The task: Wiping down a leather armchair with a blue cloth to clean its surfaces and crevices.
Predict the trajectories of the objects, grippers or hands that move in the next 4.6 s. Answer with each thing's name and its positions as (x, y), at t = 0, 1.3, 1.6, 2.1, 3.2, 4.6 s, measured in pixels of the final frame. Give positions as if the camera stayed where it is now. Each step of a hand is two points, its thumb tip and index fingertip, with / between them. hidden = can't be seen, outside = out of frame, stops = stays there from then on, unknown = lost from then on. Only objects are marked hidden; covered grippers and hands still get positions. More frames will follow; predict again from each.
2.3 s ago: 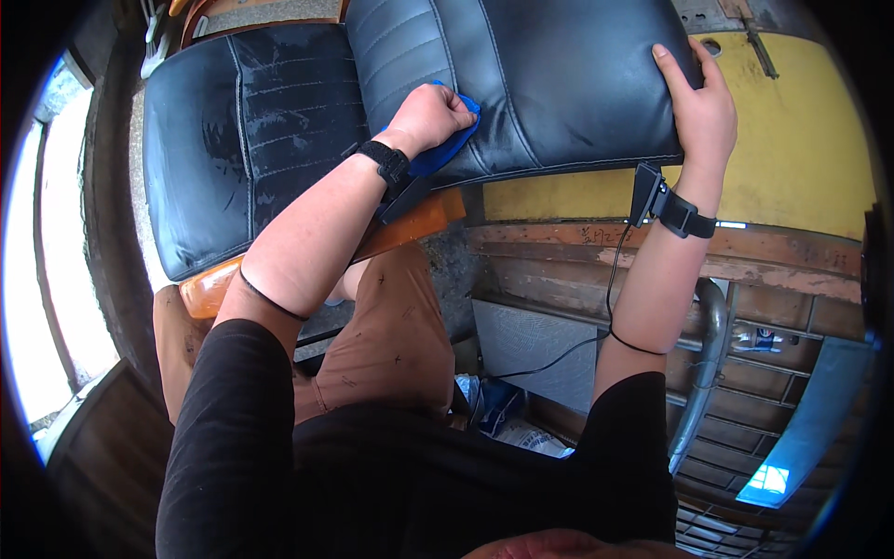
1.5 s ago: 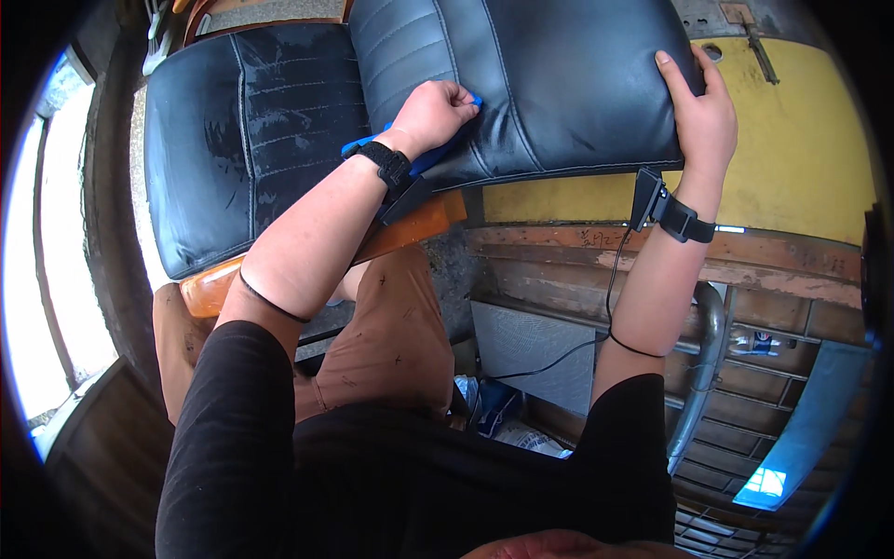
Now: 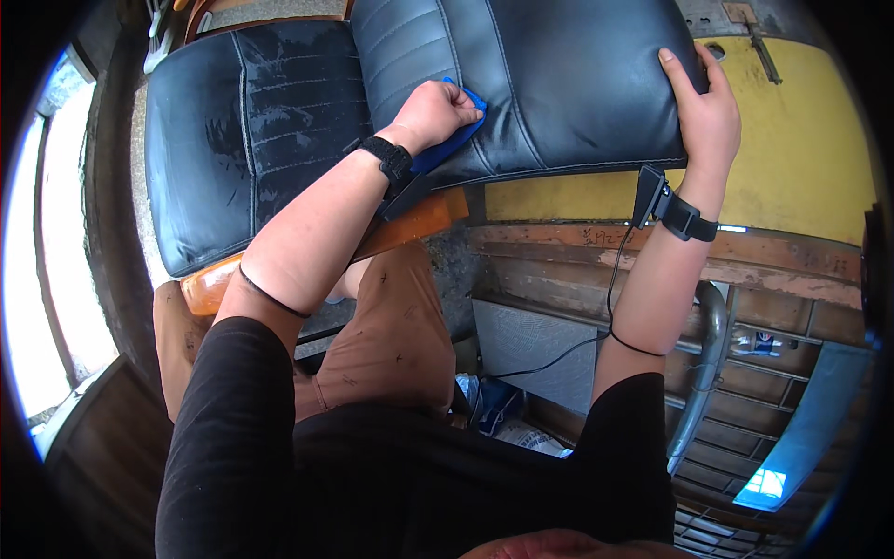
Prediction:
left hand: (481, 117)/(466, 116) (474, 113)/(463, 110) (486, 114)/(476, 115) (487, 118)/(477, 114) (479, 123)/(470, 120) (468, 130)/(476, 131)

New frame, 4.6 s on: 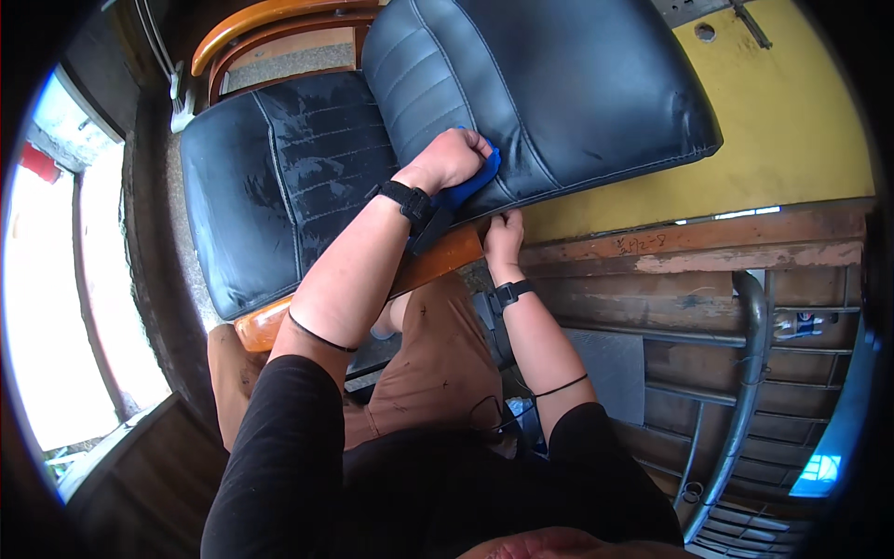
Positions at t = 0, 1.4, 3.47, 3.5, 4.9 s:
blue cloth: (475, 177) (461, 187) (448, 181) (450, 181) (459, 185)
left hand: (481, 160)/(489, 160) (481, 169)/(470, 163) (468, 159)/(469, 152) (467, 159)/(469, 152) (479, 168)/(470, 160)
right hand: (495, 211)/(496, 205) (486, 206)/(481, 200) stops

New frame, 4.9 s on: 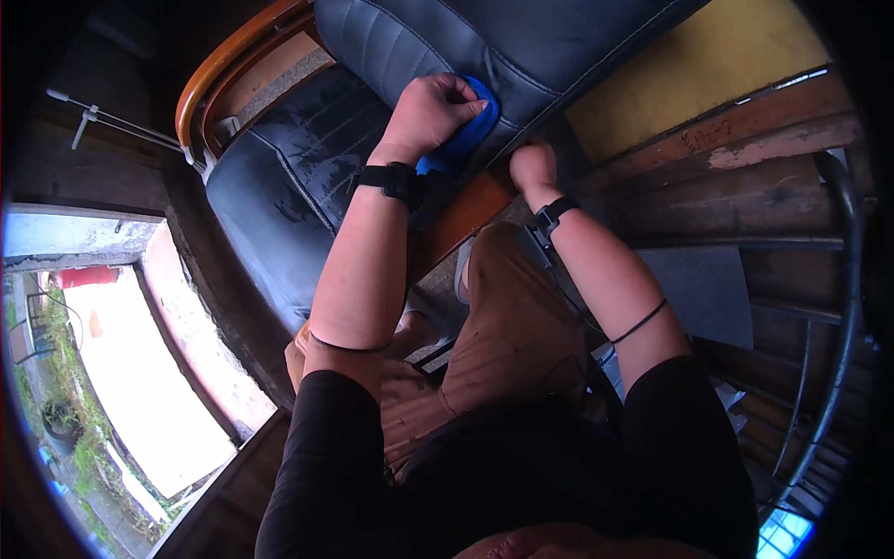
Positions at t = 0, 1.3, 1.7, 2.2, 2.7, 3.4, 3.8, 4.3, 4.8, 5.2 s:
left hand: (482, 107)/(470, 102) (473, 89)/(466, 88) (477, 103)/(466, 94) (482, 107)/(468, 97) (471, 105)/(463, 98) (475, 106)/(467, 102) (477, 106)/(467, 100) (477, 108)/(468, 104) (479, 111)/(476, 105) (483, 115)/(475, 107)

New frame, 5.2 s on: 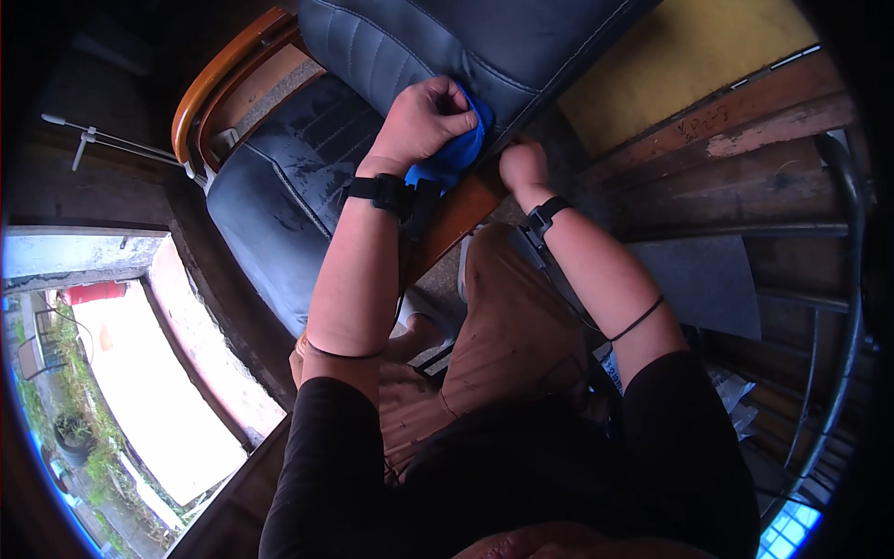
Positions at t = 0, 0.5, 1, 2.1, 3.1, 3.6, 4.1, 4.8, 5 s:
blue cloth: (460, 147) (461, 144) (467, 143) (465, 143) (441, 139) (471, 145) (461, 142) stops
left hand: (469, 116)/(461, 108) (469, 114)/(463, 105) (474, 113)/(463, 104) (474, 113)/(467, 103) (439, 96)/(433, 91) (479, 122)/(473, 110) (468, 113)/(462, 104) (453, 104)/(446, 96) (457, 107)/(451, 98)

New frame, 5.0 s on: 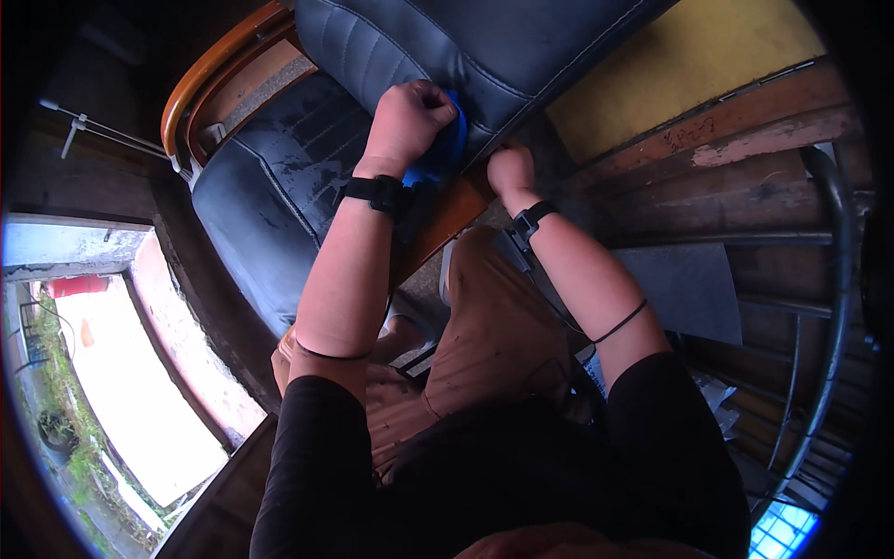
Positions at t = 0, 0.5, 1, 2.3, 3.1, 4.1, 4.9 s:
left hand: (448, 109)/(442, 101) (463, 117)/(454, 106) (467, 121)/(457, 111) (458, 113)/(448, 105) (454, 109)/(446, 101) (445, 127)/(439, 114) (446, 127)/(441, 112)

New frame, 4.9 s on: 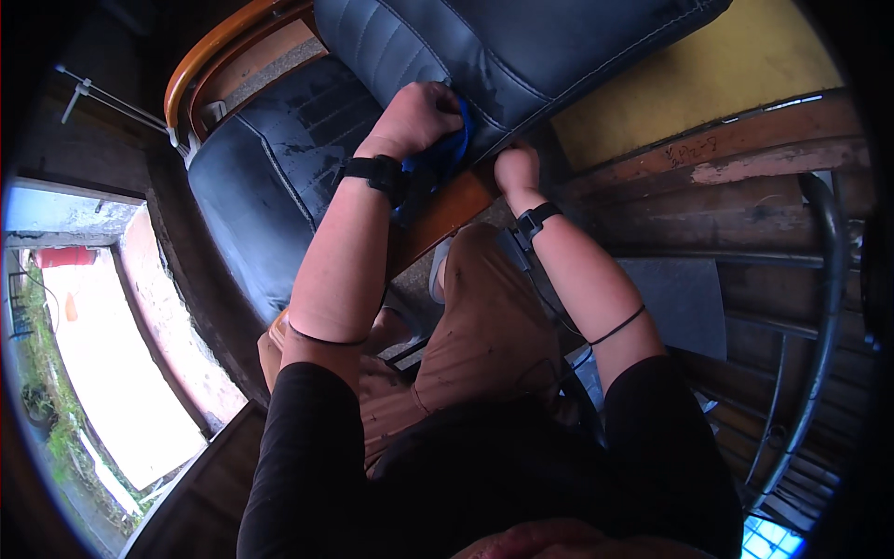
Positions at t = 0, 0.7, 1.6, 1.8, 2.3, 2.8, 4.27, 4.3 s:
blue cloth: (447, 148) (449, 145) (450, 147) (446, 149) (443, 142) (448, 146) (480, 138) (477, 133)
left hand: (457, 121)/(452, 106) (456, 122)/(452, 107) (458, 126)/(454, 110) (451, 125)/(448, 110) (449, 121)/(443, 109) (455, 125)/(449, 109) (477, 118)/(467, 107) (472, 109)/(461, 99)

